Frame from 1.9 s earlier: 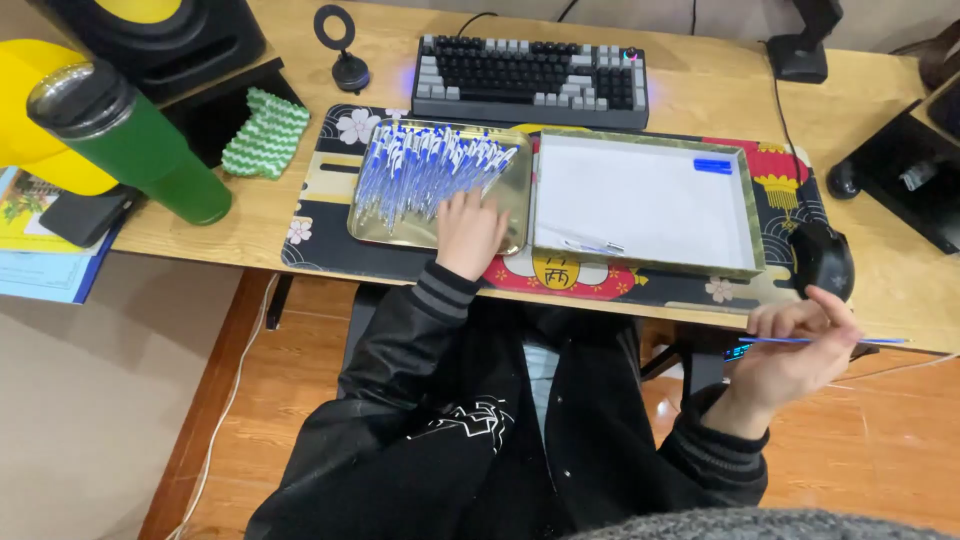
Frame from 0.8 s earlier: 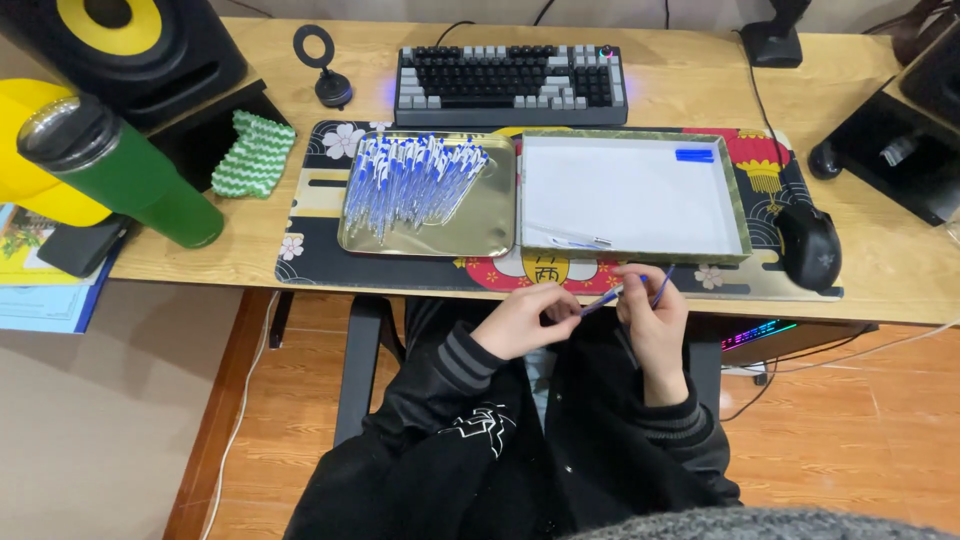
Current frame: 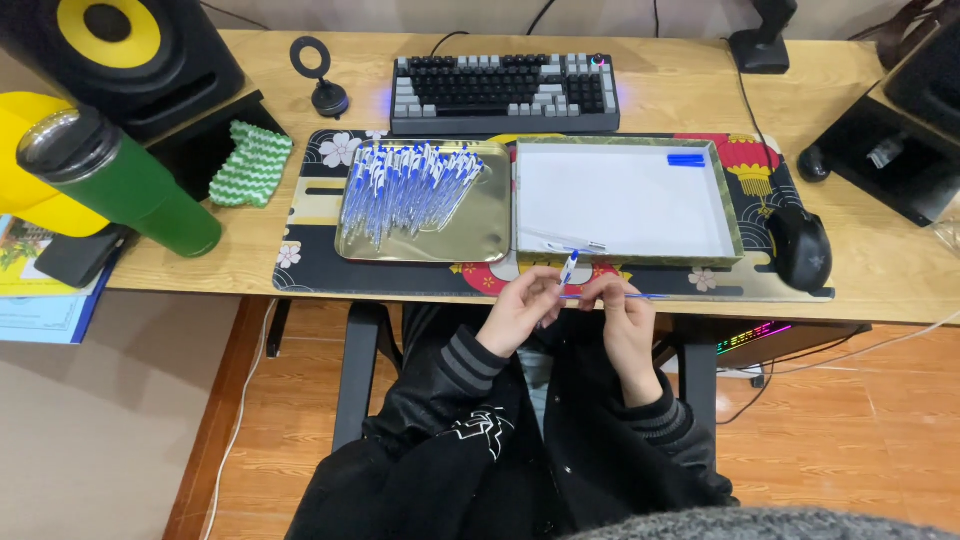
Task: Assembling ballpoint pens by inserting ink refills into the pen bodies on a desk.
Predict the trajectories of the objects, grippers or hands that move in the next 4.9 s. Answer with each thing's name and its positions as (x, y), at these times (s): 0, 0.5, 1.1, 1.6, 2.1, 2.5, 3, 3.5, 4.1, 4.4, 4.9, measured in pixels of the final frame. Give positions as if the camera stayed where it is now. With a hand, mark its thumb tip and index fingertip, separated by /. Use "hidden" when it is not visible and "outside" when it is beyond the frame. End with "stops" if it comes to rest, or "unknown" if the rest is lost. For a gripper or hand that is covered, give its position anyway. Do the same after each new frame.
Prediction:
blue ink refill: (612, 297) (617, 293) (613, 290) (623, 288) (594, 309) (587, 313) (608, 279) (641, 266) (628, 280) (651, 280) (692, 240)
clear pen body with white clip: (562, 280) (557, 281) (532, 291) (544, 292) (552, 286) (549, 280) (557, 283) (555, 290) stops
blue pen plunger: hidden hidden hidden hidden hidden hidden hidden hidden (587, 276) (594, 275) (625, 238)
left hand: (557, 290)/(563, 276) (552, 289)/(564, 272) (559, 303)/(567, 297) (545, 275)/(565, 271) (548, 274)/(553, 260) (547, 275)/(546, 260) (562, 293)/(556, 276) (566, 297)/(557, 278) (562, 293)/(558, 283) (564, 297)/(562, 284) (563, 299)/(566, 287)
right hand: (616, 280)/(579, 301) (604, 279)/(578, 294) (590, 284)/(573, 296) (592, 274)/(585, 264) (560, 288)/(552, 279) (556, 286)/(548, 275) (578, 277)/(568, 274) (615, 276)/(597, 258) (584, 280)/(582, 269) (601, 273)/(598, 264) (635, 233)/(636, 222)

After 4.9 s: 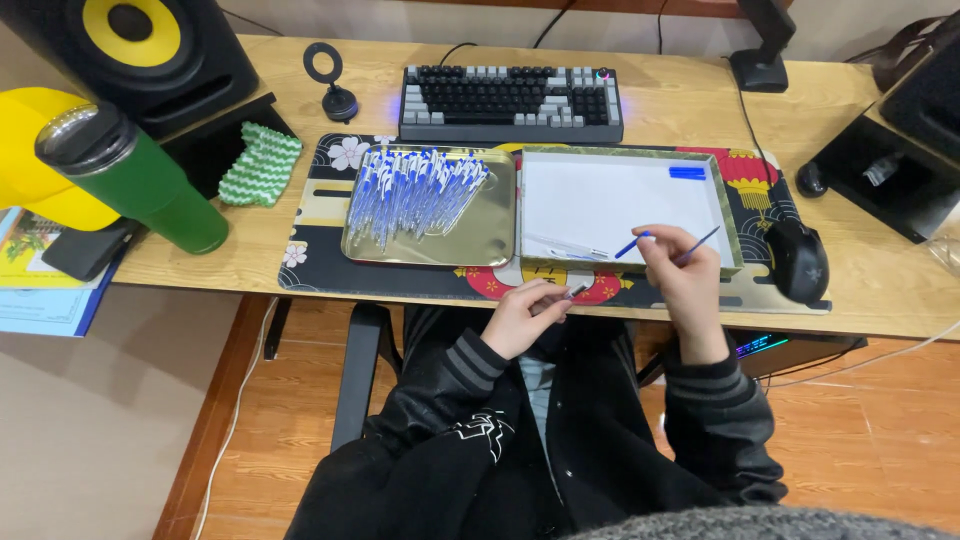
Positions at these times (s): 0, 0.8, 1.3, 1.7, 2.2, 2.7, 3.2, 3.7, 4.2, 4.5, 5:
blue ink refill: (694, 247) (684, 186) (714, 186) (669, 212) (658, 271) (629, 304) (655, 257) (617, 231) (598, 217) (590, 211) (581, 221)
clear pen body with white clip: (562, 297) (568, 295) (567, 293) (565, 290) (562, 305) (557, 286) (585, 255) (568, 219) (572, 191) (570, 245) (564, 250)
blue pen plunger: (630, 245) (686, 189) stops
blue ink refill: hidden hidden hidden hidden hidden hidden hidden (555, 271) (547, 252) stops
left hand: (567, 303)/(570, 292) (569, 304)/(571, 289) (567, 301)/(571, 288) (564, 299)/(569, 287) (560, 294)/(570, 281) (519, 266)/(543, 266) (540, 280)/(547, 268) (550, 291)/(552, 275) (540, 280)/(543, 266) stops
right hand: (640, 240)/(640, 229) (694, 193)/(698, 190) (695, 182)/(692, 200) (681, 217)/(672, 211) (624, 269)/(614, 263) (583, 308)/(575, 297) (601, 247)/(601, 242) (557, 227)/(562, 218) (579, 204)/(581, 192) (577, 229)/(577, 222) (566, 236)/(568, 233)

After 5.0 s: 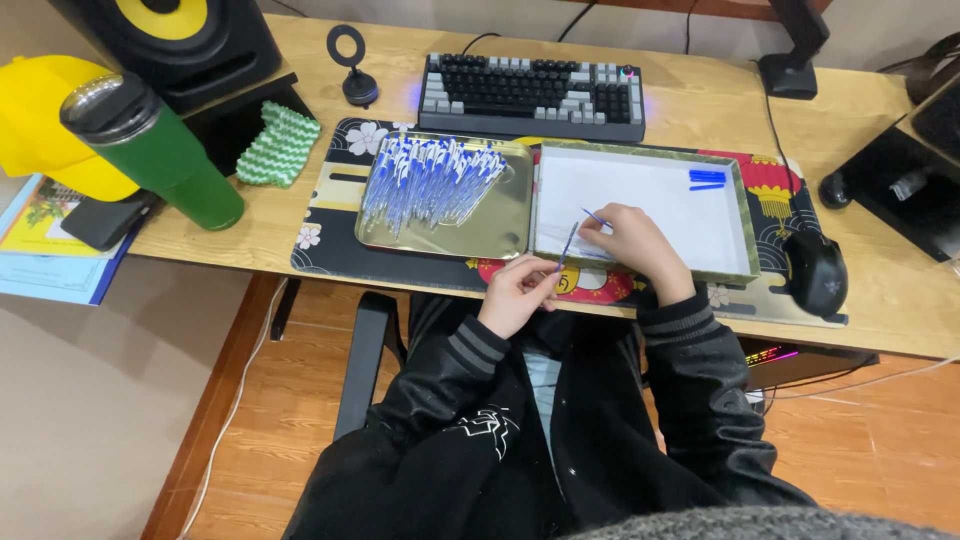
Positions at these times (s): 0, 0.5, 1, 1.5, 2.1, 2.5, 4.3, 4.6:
blue ink refill: (597, 219) (631, 219) (620, 176) (593, 151) (600, 219) (673, 206) hidden hidden
blue ink refill: (566, 247) (567, 248) (570, 246) (567, 244) (576, 229) (662, 210) hidden hidden
left hand: (556, 276)/(559, 266) (556, 274)/(561, 265) (556, 275)/(561, 266) (553, 275)/(558, 265) (548, 266)/(554, 250) (546, 269)/(558, 259) (334, 413)/(192, 361) (298, 497)/(128, 430)
right hand: (581, 233)/(582, 231) (597, 221)/(581, 221) (583, 183)/(579, 183) (577, 154)/(575, 155) (583, 226)/(572, 217) (671, 218)/(669, 214) unknown

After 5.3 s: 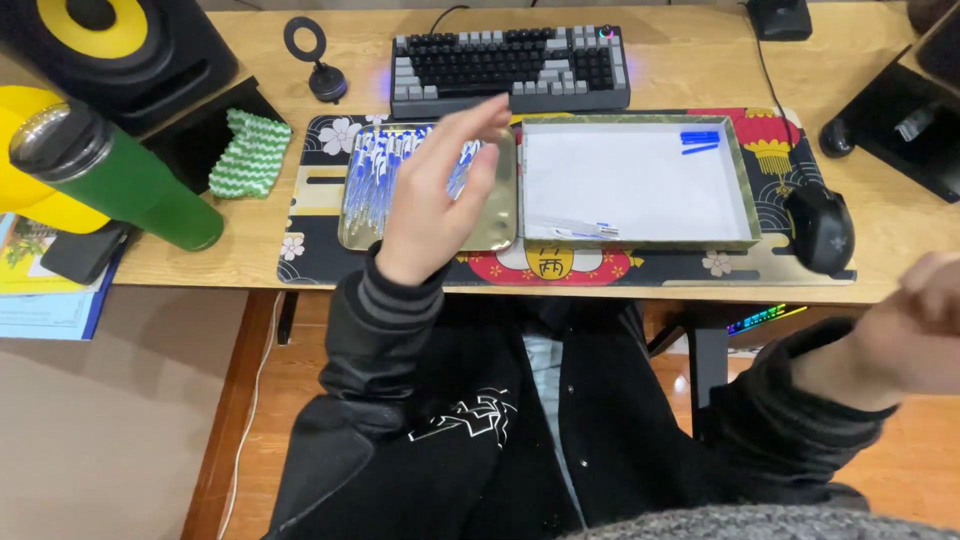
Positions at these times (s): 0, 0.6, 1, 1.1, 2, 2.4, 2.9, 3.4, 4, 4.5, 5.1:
blue ink refill: hidden (668, 273) (655, 273) (622, 277) (601, 260) (603, 260) (601, 270) (579, 287) (575, 299) (588, 268) (608, 259)
clear pen body with white clip: hidden (461, 170) (508, 208) (539, 257) (531, 253) (537, 257) (541, 267) (540, 266) (536, 258) (545, 279) (548, 282)
left hand: (488, 156)/(499, 115) (453, 186)/(452, 180) (493, 237)/(499, 209) (538, 263)/(547, 242) (529, 250)/(548, 247) (535, 256)/(544, 250) (539, 257)/(545, 243) (534, 255)/(537, 241) (533, 257)/(530, 242) (548, 270)/(544, 251) (564, 287)/(555, 268)

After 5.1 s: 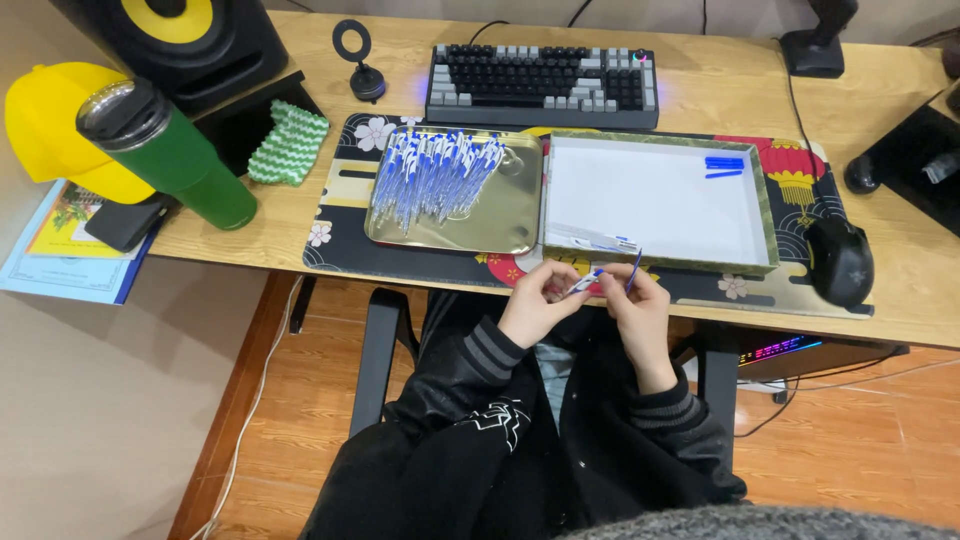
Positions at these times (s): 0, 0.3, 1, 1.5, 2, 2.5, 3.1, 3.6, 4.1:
blue ink refill: (634, 272) (637, 274) (684, 177) (701, 172) (709, 164) (641, 222) (605, 316) (681, 277) (629, 229)
clear pen body with white clip: (573, 289) (575, 288) (575, 287) (575, 285) (576, 286) (574, 277) (580, 289) (602, 274) (592, 221)
blue pen plunger: (598, 273) (600, 274) (675, 210) (714, 176) (715, 174) (723, 187) stops
left hand: (588, 296)/(580, 277) (587, 296)/(581, 280) (590, 292)/(587, 275) (588, 290)/(587, 272) (587, 290)/(587, 273) (581, 282)/(582, 261) (576, 282)/(569, 249) (572, 281)/(573, 261) (568, 276)/(572, 255)
right hand: (601, 276)/(601, 269) (598, 278)/(600, 269) (663, 188)/(663, 180) (714, 184)/(717, 176) (719, 175)/(724, 159) (625, 221)/(618, 211) (586, 325)/(579, 322) (629, 277)/(619, 257) (592, 228)/(586, 218)

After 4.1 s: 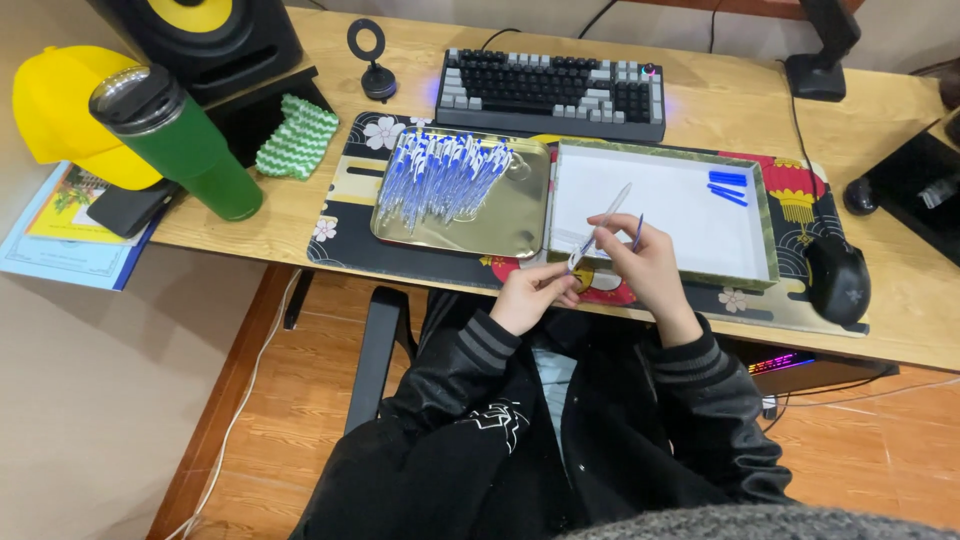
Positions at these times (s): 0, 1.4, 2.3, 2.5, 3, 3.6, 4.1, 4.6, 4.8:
blue ink refill: (638, 234) (646, 197) (607, 209) (603, 214) (629, 196) (617, 161) (602, 135) (580, 233) (648, 207)
clear pen body with white clip: (600, 225) (619, 198) (589, 227) (584, 227) (588, 239) stops
blue ink refill: (571, 267) (585, 252) (583, 255) (584, 256) (582, 248) (583, 249) (565, 240) (548, 254) (623, 224)
left hand: (573, 279)/(577, 258) (572, 278)/(582, 267) (571, 278)/(583, 268) (572, 278)/(584, 268) (571, 276)/(582, 265) (573, 275)/(583, 266) (562, 266)/(578, 265) stops
right hand: (600, 231)/(595, 222) (632, 199)/(620, 187) (596, 228)/(597, 222) (590, 219)/(592, 223) (603, 199)/(585, 210) (600, 185)/(601, 178) (584, 143)/(577, 162) (560, 249)/(552, 245) (626, 231)/(618, 224)

